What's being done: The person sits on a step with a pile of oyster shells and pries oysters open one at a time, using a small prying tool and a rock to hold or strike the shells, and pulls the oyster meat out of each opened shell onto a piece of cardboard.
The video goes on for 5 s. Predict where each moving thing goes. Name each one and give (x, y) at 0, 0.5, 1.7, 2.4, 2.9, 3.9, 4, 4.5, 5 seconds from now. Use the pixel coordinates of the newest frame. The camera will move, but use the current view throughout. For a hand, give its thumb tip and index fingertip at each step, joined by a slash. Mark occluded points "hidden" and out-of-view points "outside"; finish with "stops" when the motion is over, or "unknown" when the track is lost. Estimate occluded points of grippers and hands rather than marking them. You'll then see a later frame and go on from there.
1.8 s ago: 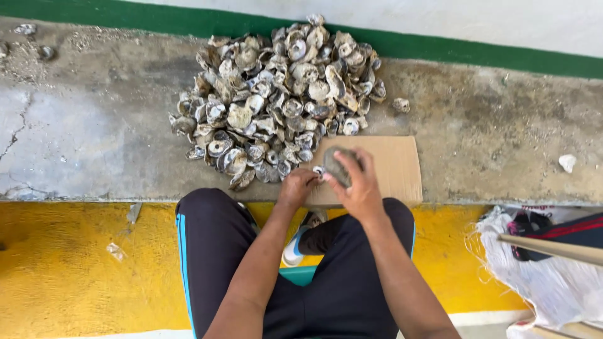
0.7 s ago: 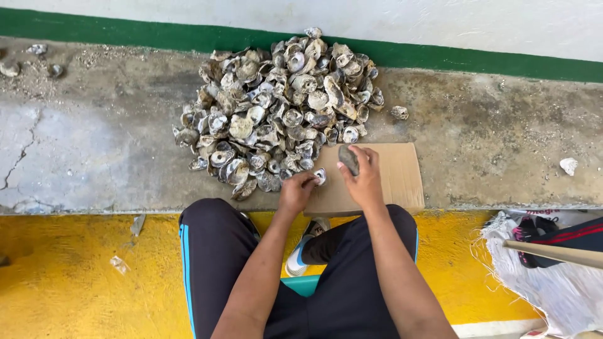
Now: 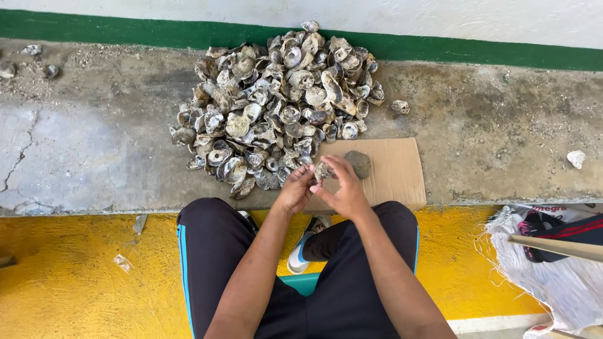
thin metal nail: (314, 171) (326, 168) (293, 156) (324, 190) (332, 187) (348, 180) (354, 171) (351, 169) (347, 184)
round white oyster shell: (323, 171) (338, 170) (372, 168) (385, 174) (161, 114) hidden hidden hidden hidden
small grey-white oyster shell: hidden hidden hidden hidden hidden hidden (286, 171) (308, 174) (324, 188)
left hand: (312, 167)/(317, 168) (318, 165)/(319, 166) (284, 146)/(288, 151) (328, 188)/(321, 187) (325, 190)/(319, 186) (307, 168)/(295, 172) (291, 169)/(277, 164) (305, 176)/(302, 177) (311, 190)/(316, 184)
right hand: (314, 186)/(324, 157) (336, 173)/(339, 159) (393, 160)/(366, 156) (384, 167)/(383, 158) (285, 138)/(277, 126) (348, 188)/(343, 188) (351, 183)/(347, 184) (346, 180)/(343, 180) (347, 183)/(359, 158)

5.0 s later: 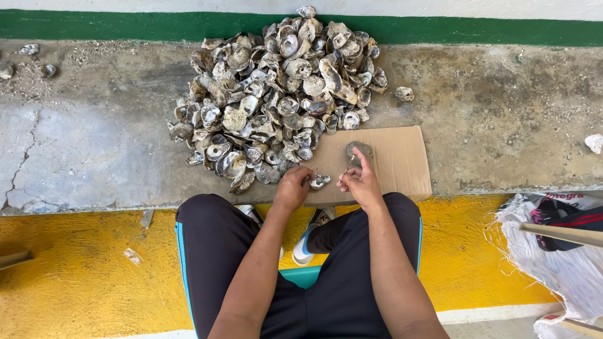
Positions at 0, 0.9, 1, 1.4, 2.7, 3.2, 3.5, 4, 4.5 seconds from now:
thin metal nail: (342, 176) (341, 172) (337, 175) (333, 174) (327, 176) stops
left hand: (306, 183)/(311, 177) (316, 178)/(310, 171) (319, 185)/(317, 172) (319, 182)/(316, 178) (318, 177)/(316, 172) (319, 178)/(316, 174) (319, 178)/(319, 173) (319, 178)/(320, 173) (320, 177)/(321, 168)
right hand: (342, 175)/(354, 149) (339, 169)/(340, 162) (337, 170)/(340, 164) (338, 169)/(340, 165) (331, 173)/(334, 170) stops

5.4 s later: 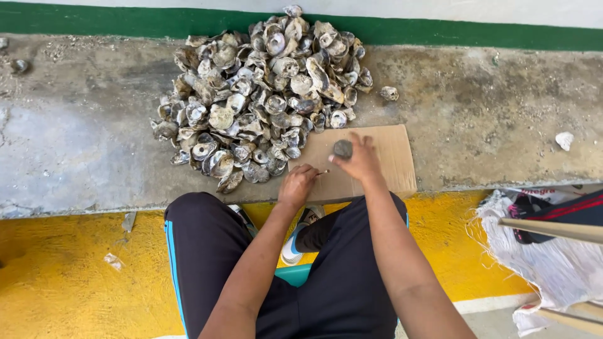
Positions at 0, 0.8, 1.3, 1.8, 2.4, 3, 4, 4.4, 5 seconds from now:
grey rock: (344, 150) (339, 163) (339, 161) (343, 154) stops
thin metal nail: (323, 172) (320, 171) (321, 172) (315, 170) (314, 165) (314, 159) (321, 154) (318, 159) (318, 158)
small grey-white oyster shell: hidden hidden hidden (310, 169) (310, 182) (311, 168) (273, 144) (287, 149) (294, 149)
left hand: (316, 177)/(317, 173) (312, 176)/(316, 172) (314, 176)/(316, 173) (304, 157)/(312, 159) (315, 164)/(320, 177) (323, 173)/(318, 162) (256, 134)/(282, 133) (273, 138)/(287, 131) (285, 142)/(299, 136)
right hand: (331, 159)/(352, 129) (333, 166)/(347, 151) (330, 166)/(344, 148) (336, 159)/(348, 143) (323, 174)/(318, 164) (323, 171)/(323, 162) (331, 166)/(329, 163) (326, 168)/(325, 166) (371, 162)/(366, 156)

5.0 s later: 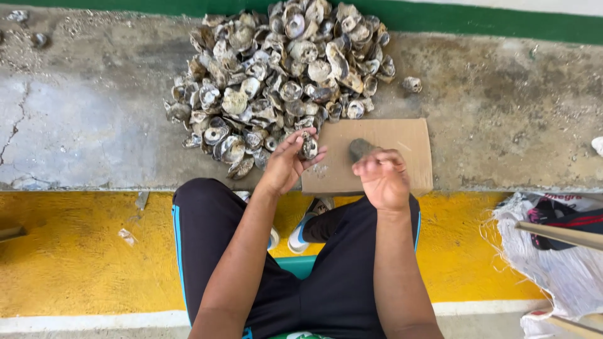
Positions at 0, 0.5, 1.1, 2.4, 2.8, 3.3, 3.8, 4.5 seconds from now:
thin metal nail: (332, 155) (333, 155) (333, 151) (326, 159) (330, 164) (327, 158) (320, 172) (315, 173)
small grey-white oyster shell: (307, 146) (310, 155) (313, 153) (311, 152) (324, 158) (293, 143) (279, 155) (274, 149)
left hand: (298, 138)/(313, 133) (299, 146)/(314, 138) (313, 154)/(319, 139) (317, 158)/(318, 136) (328, 169)/(321, 137) (283, 139)/(289, 130) (287, 166)/(288, 150) (269, 153)/(270, 135)
right hand: (387, 165)/(382, 158) (336, 165)/(334, 162) (343, 162)/(342, 156) (332, 168)/(331, 163) (336, 167)/(331, 164) (331, 167)/(332, 161) (325, 179)/(326, 176) (320, 182)/(321, 178)

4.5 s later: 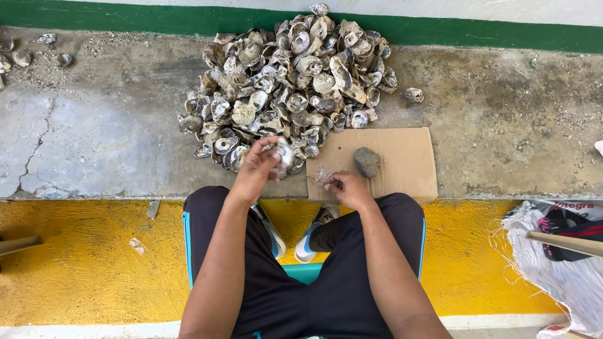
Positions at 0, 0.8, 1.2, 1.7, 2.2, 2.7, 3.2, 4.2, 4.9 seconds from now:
thin metal nail: (321, 180) (320, 180) (323, 180) (328, 171) (335, 172) (338, 168) (341, 163) (334, 174) (331, 179)
small grey-white oyster shell: (281, 154) (24, 61) hidden hidden hidden hidden hidden hidden hidden
oval pearly oyster shell: (238, 157) (238, 157) (242, 157) (266, 148) (310, 167) (316, 174) (315, 176) (312, 172) (309, 168)
left hand: (276, 158)/(277, 141) (181, 146)/(179, 142) (243, 150)/(228, 137) (249, 149)/(249, 145) (303, 166)/(303, 167) (313, 175)/(305, 165) (310, 188)/(309, 176) (306, 185)/(301, 170) (308, 177)/(300, 168)
right hand: (326, 188)/(327, 185) (325, 187)/(326, 184) (327, 186)/(328, 184) (334, 178)/(333, 176) (337, 173)/(336, 173) (341, 171)/(341, 171) (346, 166)/(345, 167) (341, 173)/(338, 176) (341, 183)/(338, 179)

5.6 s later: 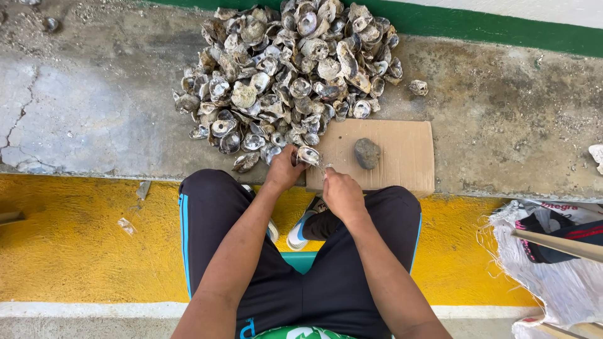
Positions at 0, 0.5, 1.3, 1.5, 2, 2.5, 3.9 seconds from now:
thin metal nail: (324, 167) (329, 169) (330, 178) (330, 180) (331, 186) (332, 184) (321, 180)
oval pearly oyster shell: (307, 156) (313, 157) (319, 161) (320, 164) (329, 171) (330, 173) (318, 161)
left hand: (306, 166)/(296, 157) (309, 166)/(304, 154) (311, 173)/(309, 158) (311, 175)/(308, 154) (334, 160)/(335, 160) (333, 155)/(332, 163) (319, 144)/(315, 157)
right hand: (326, 178)/(327, 176) (338, 173)/(335, 173) (320, 185)/(322, 185) (317, 184)/(320, 186) (335, 193)/(333, 189) (335, 191)/(333, 188) (324, 188)/(321, 187)

